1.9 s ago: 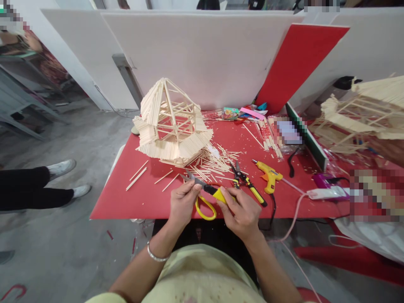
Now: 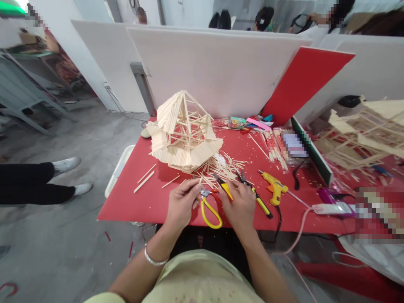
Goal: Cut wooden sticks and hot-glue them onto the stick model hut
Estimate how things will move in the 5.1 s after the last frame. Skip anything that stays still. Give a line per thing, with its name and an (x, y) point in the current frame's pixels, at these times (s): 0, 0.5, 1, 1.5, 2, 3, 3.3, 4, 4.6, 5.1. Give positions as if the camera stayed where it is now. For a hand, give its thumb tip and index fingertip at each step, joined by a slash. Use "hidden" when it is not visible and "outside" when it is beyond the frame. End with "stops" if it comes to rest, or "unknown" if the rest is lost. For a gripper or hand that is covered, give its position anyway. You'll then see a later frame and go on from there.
thin wooden stick: (199, 183) (186, 172) (171, 127) (171, 119) (171, 115) (169, 118) stops
left hand: (202, 185)/(202, 179) (190, 179)/(191, 177) (172, 139)/(176, 144) (173, 125)/(177, 132) (171, 124)/(173, 128) (163, 122)/(165, 131) (167, 125)/(167, 129) (163, 126)/(164, 130) stops
right hand: (222, 189)/(225, 181) (192, 162)/(190, 164) (179, 112)/(188, 112) (173, 108)/(184, 109) (170, 103)/(182, 102) (168, 103)/(179, 104) stops

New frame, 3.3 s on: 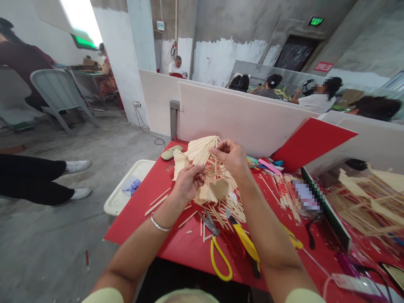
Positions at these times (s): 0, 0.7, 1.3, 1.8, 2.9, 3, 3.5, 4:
thin wooden stick: (207, 158) (206, 158) (206, 159) (206, 159) (207, 160) (209, 163) (233, 218) (238, 231)
left hand: (206, 165)/(203, 167) (200, 164)/(200, 167) (199, 164)/(199, 168) (201, 164)/(200, 168) (208, 168)/(205, 170) (208, 171)/(206, 173) (234, 226)/(233, 222) (244, 230)/(241, 227)
right hand: (210, 148)/(218, 150) (210, 149)/(218, 150) (210, 149)/(218, 150) (210, 149)/(217, 150) (212, 149)/(218, 151) (212, 151)/(219, 150) (238, 211)/(234, 212) (252, 245)/(251, 231)

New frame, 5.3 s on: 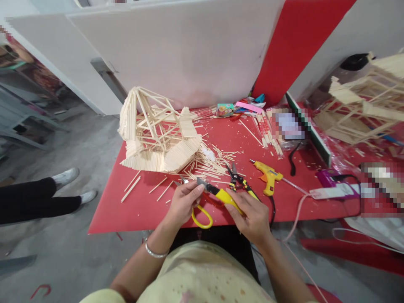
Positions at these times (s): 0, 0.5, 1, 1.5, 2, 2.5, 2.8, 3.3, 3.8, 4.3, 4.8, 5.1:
yellow utility knife: (224, 196) (224, 197) (224, 198) (222, 198) (226, 196) (222, 198) (222, 199) (221, 200) (220, 200) (216, 185) (188, 196) (188, 196)
thin wooden stick: (199, 187) (199, 188) (199, 187) (198, 187) (200, 185) (197, 190) (197, 188) (198, 188) (196, 188) (186, 183) (129, 159) (121, 128)
left hand: (204, 186)/(205, 192) (203, 188)/(204, 196) (203, 188)/(198, 200) (203, 186)/(204, 194) (204, 186)/(207, 189) (205, 189)/(205, 191) (203, 188)/(202, 198) (203, 187)/(200, 198) (202, 189)/(200, 197) (186, 186)/(190, 183) (131, 171)/(144, 170) (120, 142)/(135, 145)
right hand: (229, 205)/(227, 189) (230, 206)/(227, 191) (230, 207)/(229, 192) (228, 207)/(225, 192) (230, 205)/(230, 190) (227, 208)/(225, 192) (228, 208)/(226, 193) (227, 210)/(226, 194) (226, 210)/(225, 196) (218, 188)/(221, 179) (118, 140)/(127, 148) (120, 116)/(136, 110)

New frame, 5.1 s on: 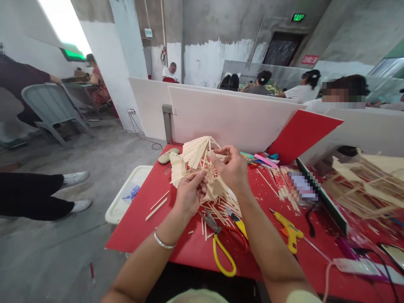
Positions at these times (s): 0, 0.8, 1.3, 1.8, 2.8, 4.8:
thin wooden stick: (205, 161) (202, 154) (198, 157) (198, 156) (197, 158) (195, 159)
left hand: (206, 170)/(205, 173) (202, 161)/(201, 164) (194, 162)/(193, 168) (196, 163)/(193, 167) (195, 163)/(192, 166) (193, 166)/(191, 168)
right hand: (211, 155)/(217, 152) (202, 147)/(212, 145) (202, 146)/(209, 145) stops

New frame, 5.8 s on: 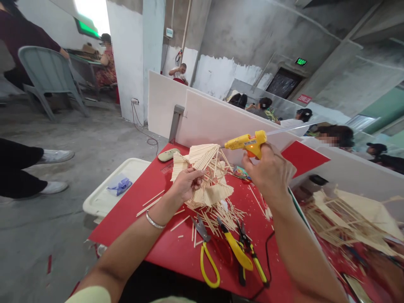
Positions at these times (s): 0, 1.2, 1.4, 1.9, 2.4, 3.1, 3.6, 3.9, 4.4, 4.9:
thin wooden stick: (208, 163) (203, 169) (202, 170) (203, 169) (210, 162) stops
yellow hot glue gun: (248, 142) (232, 156) (231, 156) (232, 156) (244, 147) (242, 145) (245, 145) stops
left hand: (207, 172)/(200, 174) (200, 181)/(198, 181) (201, 181)/(198, 180) (202, 179)/(200, 180) (207, 176)/(204, 177) (209, 173)/(202, 176) stops
right hand: (248, 152)/(256, 147) (236, 166)/(241, 160) (235, 167)/(240, 159) (237, 166)/(241, 161) (246, 159)/(252, 155) (247, 156)/(250, 152) stops

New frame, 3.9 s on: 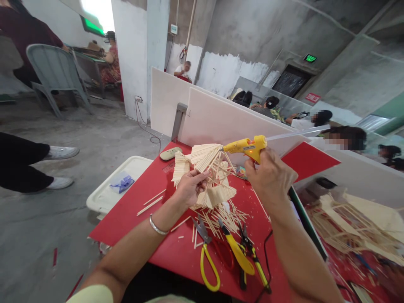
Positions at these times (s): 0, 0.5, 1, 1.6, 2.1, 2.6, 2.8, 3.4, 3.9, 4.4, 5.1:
thin wooden stick: (212, 161) (213, 161) (213, 161) (212, 161) (212, 162) (212, 166) (212, 169) (212, 164) stops
yellow hot glue gun: (249, 146) (249, 147) (250, 146) (250, 145) (249, 145) (268, 167) (273, 212) hidden hidden hidden hidden
right hand: (253, 159)/(256, 155) (254, 158)/(257, 155) (255, 159)/(257, 155) (253, 157)/(256, 154) (253, 157)/(255, 153) (259, 182)/(273, 178) (270, 222)/(276, 221) (251, 195)/(248, 191) (217, 156)/(226, 162) (216, 157)/(224, 159) (215, 158)/(223, 158)

